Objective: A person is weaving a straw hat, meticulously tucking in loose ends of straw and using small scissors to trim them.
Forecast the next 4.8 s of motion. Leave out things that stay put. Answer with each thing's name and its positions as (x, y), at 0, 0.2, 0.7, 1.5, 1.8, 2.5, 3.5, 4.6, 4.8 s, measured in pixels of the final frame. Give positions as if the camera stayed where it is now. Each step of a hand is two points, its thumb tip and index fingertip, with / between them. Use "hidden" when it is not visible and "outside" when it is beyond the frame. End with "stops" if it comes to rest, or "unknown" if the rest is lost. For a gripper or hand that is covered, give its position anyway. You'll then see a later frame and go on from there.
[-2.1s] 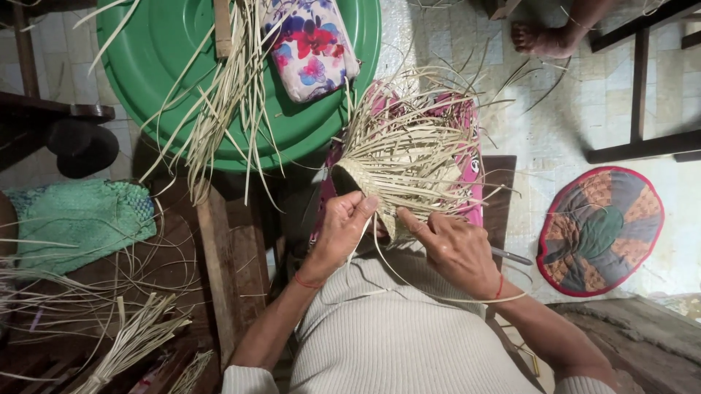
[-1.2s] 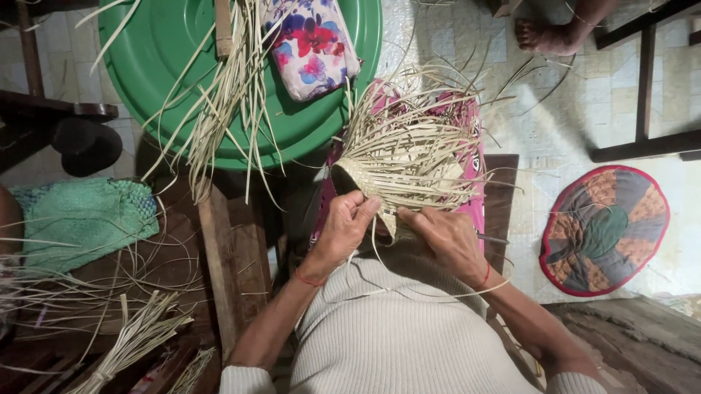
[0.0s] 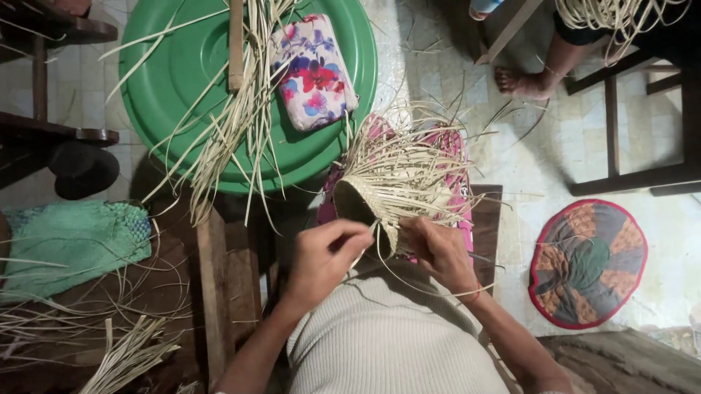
partly woven straw hat: (394, 188) (393, 185) (393, 183) (395, 189) (398, 192) (403, 200) (391, 194) stops
slim metal weaving tool: hidden hidden hidden (481, 259) (485, 261) (500, 270) (512, 265) (493, 260) (487, 254)
left hand: (372, 234)/(372, 233) (377, 222)/(379, 225) (371, 220)/(377, 220) (387, 225)/(377, 233) (402, 231)/(394, 238) (405, 241)/(396, 255) (382, 215)/(373, 229) (379, 228)/(368, 238) (379, 230)/(372, 234)
right hand: (411, 239)/(399, 224) (411, 241)/(403, 222) (410, 234)/(404, 220) (412, 242)/(397, 238) (418, 245)/(405, 237) (442, 258)/(415, 240) (445, 253)/(415, 237) (418, 251)/(397, 235) (412, 251)/(394, 233)

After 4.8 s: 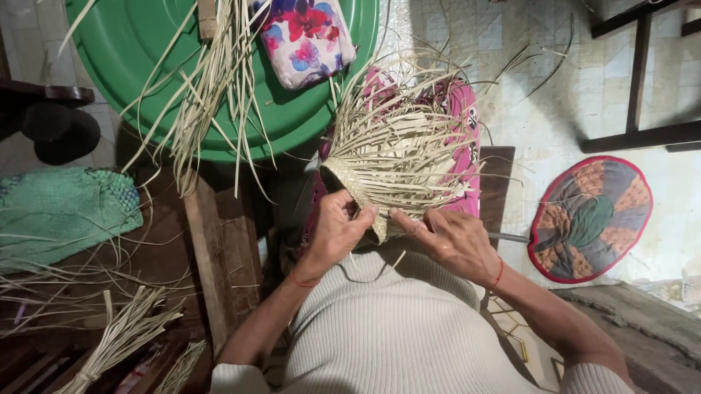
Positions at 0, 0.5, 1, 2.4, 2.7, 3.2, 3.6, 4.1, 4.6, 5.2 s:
slim metal weaving tool: (499, 235) (516, 239) (511, 246) (487, 232) (488, 235) (494, 246) (484, 238) (479, 228) (482, 226) (485, 224)
left hand: (380, 206)/(373, 211) (383, 208)/(375, 211) (384, 211)/(375, 213) (367, 199)/(366, 215) (365, 197)/(364, 219) (372, 199)/(372, 221) (375, 197)/(371, 221) (381, 197)/(368, 218) (365, 209)/(383, 201) (389, 289)/(379, 282)
right hand: (417, 229)/(396, 211) (437, 230)/(408, 213) (432, 230)/(402, 216) (418, 231)/(393, 208) (419, 226)/(388, 208) (423, 231)/(394, 210) (414, 233)/(392, 208) (408, 219)/(397, 211) (415, 214)/(408, 204) (430, 218)/(408, 205)

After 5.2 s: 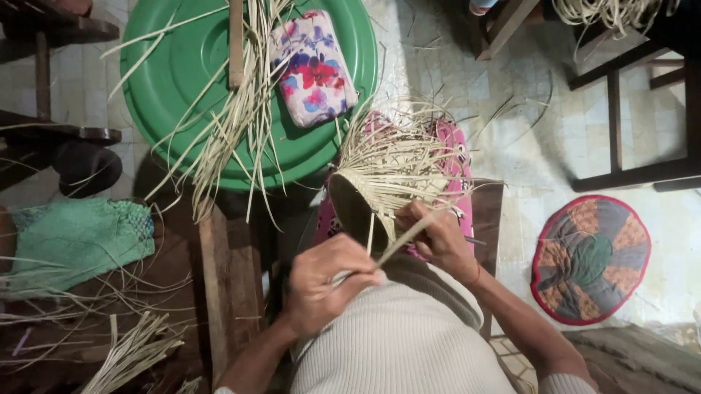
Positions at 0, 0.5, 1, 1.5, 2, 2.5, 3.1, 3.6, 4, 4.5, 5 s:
left hand: (385, 280)/(376, 276) outside (361, 227)/(363, 224) (371, 232)/(374, 230) (367, 246)/(370, 244) (368, 232)/(368, 232) (365, 224)/(366, 221) (363, 222)/(364, 219) (369, 224)/(369, 220) stops
right hand: (424, 238)/(404, 225) (410, 230)/(399, 223) (398, 234)/(394, 222) (397, 217)/(390, 211) (402, 220)/(396, 229) (394, 231)/(394, 225) (400, 228)/(398, 227) (399, 228)/(397, 227) (396, 230)/(395, 230) (406, 232)/(399, 224) (402, 230)/(399, 225)

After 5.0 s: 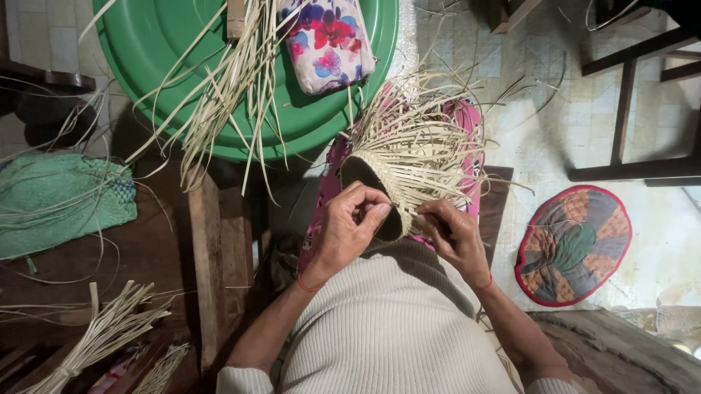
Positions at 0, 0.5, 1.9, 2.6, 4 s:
partly woven straw hat: (400, 171) (401, 171) (425, 183) (419, 182) (411, 178)
slim metal weaving tool: hidden (489, 246) (515, 275) (516, 280) hidden
left hand: (387, 206)/(389, 203) (401, 208)/(387, 207) (429, 223)/(419, 236) (426, 228)/(419, 242) (416, 203)/(413, 219)
right hand: (418, 217)/(416, 211) (417, 227)/(413, 222) (459, 250)/(442, 230) (458, 254)/(441, 233) (518, 237)/(508, 214)

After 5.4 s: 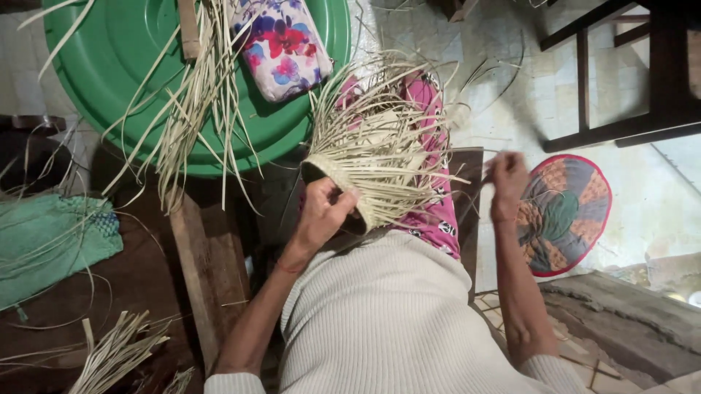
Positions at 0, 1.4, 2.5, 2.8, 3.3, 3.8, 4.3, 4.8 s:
partly woven straw hat: (370, 162) (376, 165) (383, 142) (377, 136) (370, 138) (362, 137) (374, 145) (370, 142)
left hand: (359, 189)/(356, 204) (375, 205)/(364, 211) (370, 178)/(365, 193) (360, 187)/(359, 191) (360, 179)/(363, 177) (333, 160)/(310, 138) (341, 172)/(340, 167) (339, 192)/(348, 178)
right hand: (498, 155)/(495, 158) (395, 219)/(399, 208) (559, 181)/(586, 195) (403, 271)/(389, 276) (374, 201)/(377, 195) (357, 214)/(361, 200) (354, 228)/(352, 192) (366, 207)/(364, 180)

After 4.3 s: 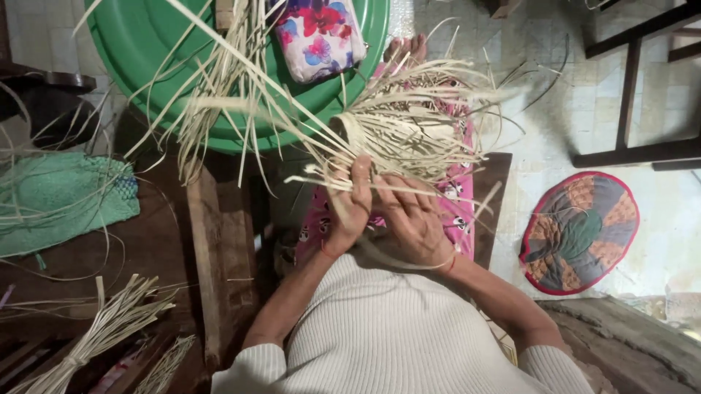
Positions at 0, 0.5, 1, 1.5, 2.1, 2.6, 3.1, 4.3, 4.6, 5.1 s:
partly woven straw hat: (400, 136) (395, 132) (391, 139) (395, 127) (393, 128) (387, 118) (390, 150) (397, 130) (399, 123) (397, 122)
left hand: (362, 160)/(361, 155) (357, 180)/(368, 167) (354, 189)/(372, 186) (371, 153)/(356, 135) (374, 175)/(381, 163) (362, 162)/(344, 136) (357, 148)/(354, 148) (385, 167)/(383, 162) (387, 149)/(384, 146) (383, 150)/(379, 149)
right hand: (368, 219)/(371, 182) (383, 199)/(385, 170) (392, 155)/(393, 139) (397, 170)/(396, 148) (366, 172)/(381, 152) (357, 157)/(373, 138) (375, 227)/(369, 203) (353, 154)/(375, 150) (394, 151)/(398, 135) (378, 202)/(378, 170)

